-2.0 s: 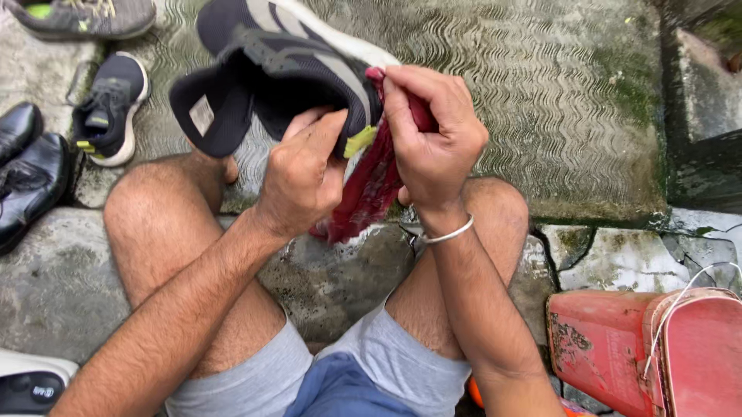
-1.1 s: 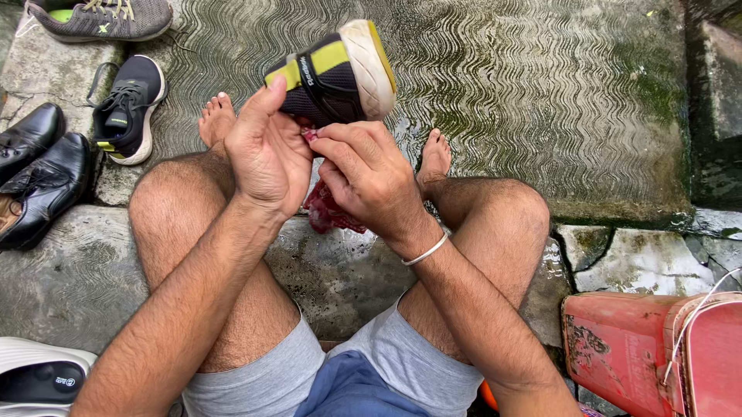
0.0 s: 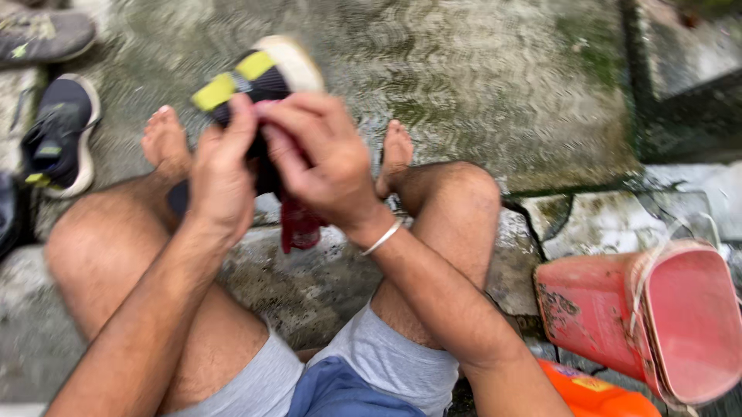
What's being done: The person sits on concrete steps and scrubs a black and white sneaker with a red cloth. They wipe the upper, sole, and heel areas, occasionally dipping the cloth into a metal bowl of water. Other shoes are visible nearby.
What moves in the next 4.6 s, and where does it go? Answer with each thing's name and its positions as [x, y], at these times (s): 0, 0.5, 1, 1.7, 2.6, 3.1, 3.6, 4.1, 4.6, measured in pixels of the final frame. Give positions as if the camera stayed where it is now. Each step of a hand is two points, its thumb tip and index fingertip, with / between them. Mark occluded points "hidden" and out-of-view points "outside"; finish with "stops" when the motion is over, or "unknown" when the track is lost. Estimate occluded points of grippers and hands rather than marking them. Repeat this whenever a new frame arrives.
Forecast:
black and white sneaker with lime heel tab: [257, 93] hidden hidden [218, 83] [210, 100] [222, 100] [226, 104] [216, 102] [223, 108]
red cloth: [298, 218] [358, 194] [319, 231] [258, 211] [269, 214] [263, 215] [270, 221] [262, 200] [267, 181]
right hand: [272, 135]/[268, 112] [270, 161]/[276, 157] [261, 146]/[263, 122] [239, 158]/[225, 135] [253, 171]/[240, 157] [238, 168]/[229, 154] [254, 176]/[243, 164] [264, 139]/[263, 127] [264, 106]/[267, 94]

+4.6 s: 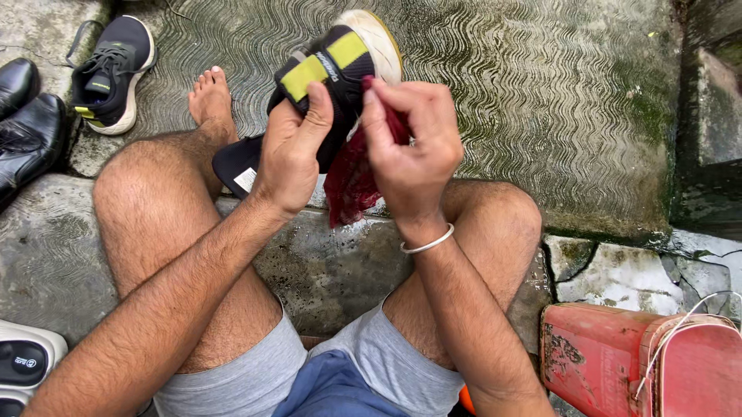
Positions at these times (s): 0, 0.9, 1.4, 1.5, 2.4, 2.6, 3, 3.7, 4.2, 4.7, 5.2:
black and white sneaker with lime heel tab: [325, 93] [309, 98] [284, 85] [285, 89] [301, 67] [299, 60] [311, 60] [321, 70] [331, 90] [327, 68] [323, 64]
red cloth: [351, 174] [354, 183] [342, 178] [341, 181] [351, 178] [346, 181] [353, 181] [353, 184] [371, 174] [355, 174] [338, 190]
left hand: [320, 90]/[356, 90] [332, 93]/[347, 93] [344, 118]/[345, 95] [346, 119]/[347, 98] [308, 135]/[291, 44] [324, 139]/[313, 59] [308, 135]/[317, 66] [317, 139]/[330, 93] [332, 145]/[352, 107] [322, 142]/[335, 85] [316, 138]/[319, 68]
right hand: [366, 98]/[375, 88] [359, 119]/[358, 104] [353, 111]/[351, 88] [351, 114]/[351, 93] [358, 132]/[356, 97] [347, 122]/[351, 91] [358, 127]/[367, 99] [363, 118]/[366, 114] [392, 111]/[400, 105] [374, 116]/[385, 104] [343, 130]/[350, 112]

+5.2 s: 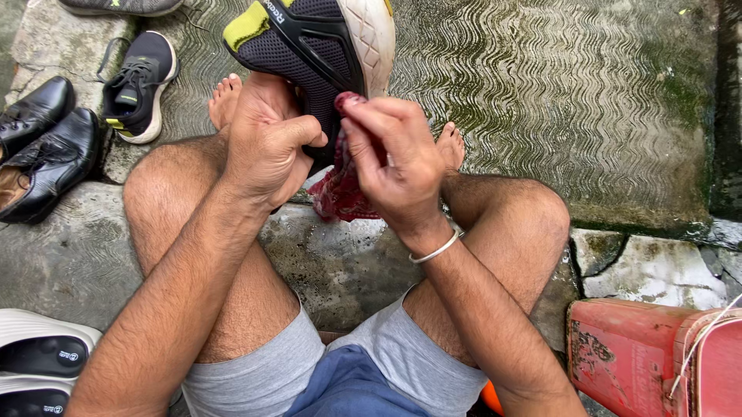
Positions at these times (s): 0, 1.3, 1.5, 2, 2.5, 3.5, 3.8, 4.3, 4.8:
black and white sneaker with lime heel tab: [325, 60] [319, 76] [316, 81] [317, 73] [321, 74] [329, 70] [312, 72] [305, 72] [314, 67]
red cloth: [342, 185] [327, 199] [331, 202] [332, 199] [338, 193] [348, 184] [342, 208] [332, 210] [348, 196]
left hand: [321, 135]/[321, 64] [297, 73]/[311, 50] [287, 69]/[300, 46] [296, 72]/[306, 47] [294, 69]/[307, 49] [312, 83]/[325, 56] [273, 59]/[283, 41] [264, 56]/[278, 41] [289, 76]/[301, 49]
right hand: [346, 125]/[351, 106] [334, 168]/[321, 144] [335, 181]/[325, 159] [337, 175]/[332, 157] [338, 158]/[330, 136] [365, 128]/[363, 107] [347, 164]/[342, 152] [336, 170]/[331, 154] [359, 131]/[360, 108]

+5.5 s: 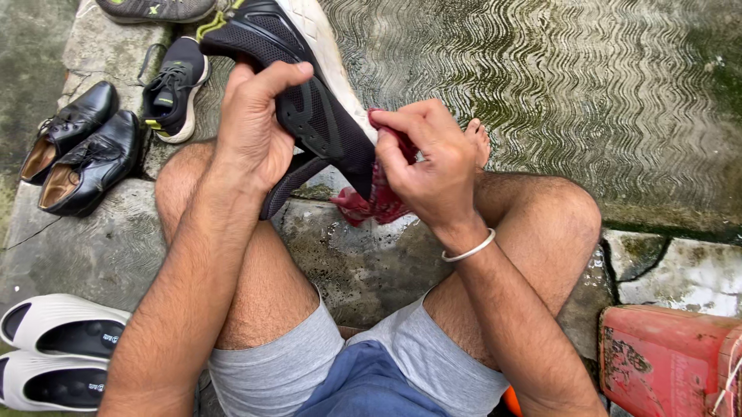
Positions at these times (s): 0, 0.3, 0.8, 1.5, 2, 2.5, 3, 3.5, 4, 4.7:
black and white sneaker with lime heel tab: [307, 90] [316, 104] [307, 76] [322, 70] [306, 77] [314, 81] [306, 73] [312, 65] [312, 65] [322, 66]
red cloth: [377, 195] [392, 202] [380, 112] [365, 88] [361, 95] [396, 188] [414, 149] [419, 138] [430, 127] [383, 169]
left hand: [297, 66]/[297, 49] [297, 69]/[311, 72] [277, 58]/[295, 55] [292, 75]/[329, 60] [337, 119]/[341, 104] [356, 132]/[357, 93] [321, 109]/[341, 71] [298, 91]/[335, 55] [282, 83]/[317, 48] [340, 136]/[345, 74]
right hand: [386, 128]/[380, 113] [424, 104]/[417, 92] [358, 118]/[358, 101] [368, 98]/[364, 74] [368, 102]/[368, 77] [385, 96]/[387, 71] [442, 68]/[444, 53] [457, 56]/[460, 37] [467, 61]/[474, 50] [378, 111]/[374, 82]

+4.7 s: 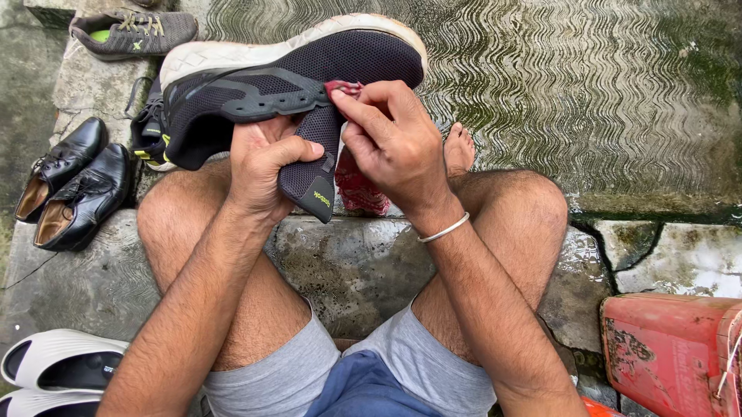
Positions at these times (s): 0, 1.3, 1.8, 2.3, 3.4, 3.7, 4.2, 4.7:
black and white sneaker with lime heel tab: [290, 83] [319, 72] [316, 72] [311, 72] [310, 77] [292, 75] [290, 78] [297, 79]
red cloth: [357, 176] [341, 175] [338, 173] [339, 183] [337, 190] [347, 180] stops
left hand: [313, 149]/[314, 89] [302, 120]/[293, 92] [280, 106]/[274, 98] [264, 105]/[280, 86] [227, 97]/[265, 75] [199, 97]/[246, 71] [190, 95]/[233, 72] [196, 97]/[237, 76]
right hand: [348, 122]/[339, 95] [337, 117]/[333, 94] [340, 120]/[343, 99] [340, 134]/[339, 115] [341, 131]/[343, 118] [359, 122]/[362, 107] [355, 119]/[358, 98] [342, 134]/[343, 110]

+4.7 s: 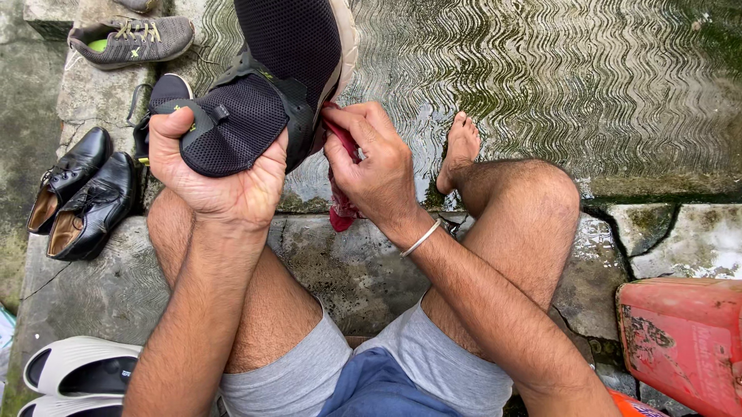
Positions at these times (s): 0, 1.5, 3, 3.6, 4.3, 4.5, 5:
black and white sneaker with lime heel tab: [278, 81] [282, 74] [269, 91] [284, 107] [279, 109] [287, 110] [279, 112]
red cloth: [341, 185] [331, 202] [338, 210] [339, 181] [340, 182] [336, 146] [319, 154]
left hand: [176, 109]/[216, 84] [317, 151]/[299, 108] [283, 122]/[250, 82] [286, 123]/[268, 103] [282, 123]/[265, 108] [290, 122]/[274, 114] [283, 122]/[265, 114]
right hand: [330, 135]/[329, 109] [316, 164]/[318, 103] [344, 159]/[306, 121] [325, 117]/[329, 91] [327, 136]/[326, 115] [315, 138]/[323, 120] [307, 157]/[306, 134]

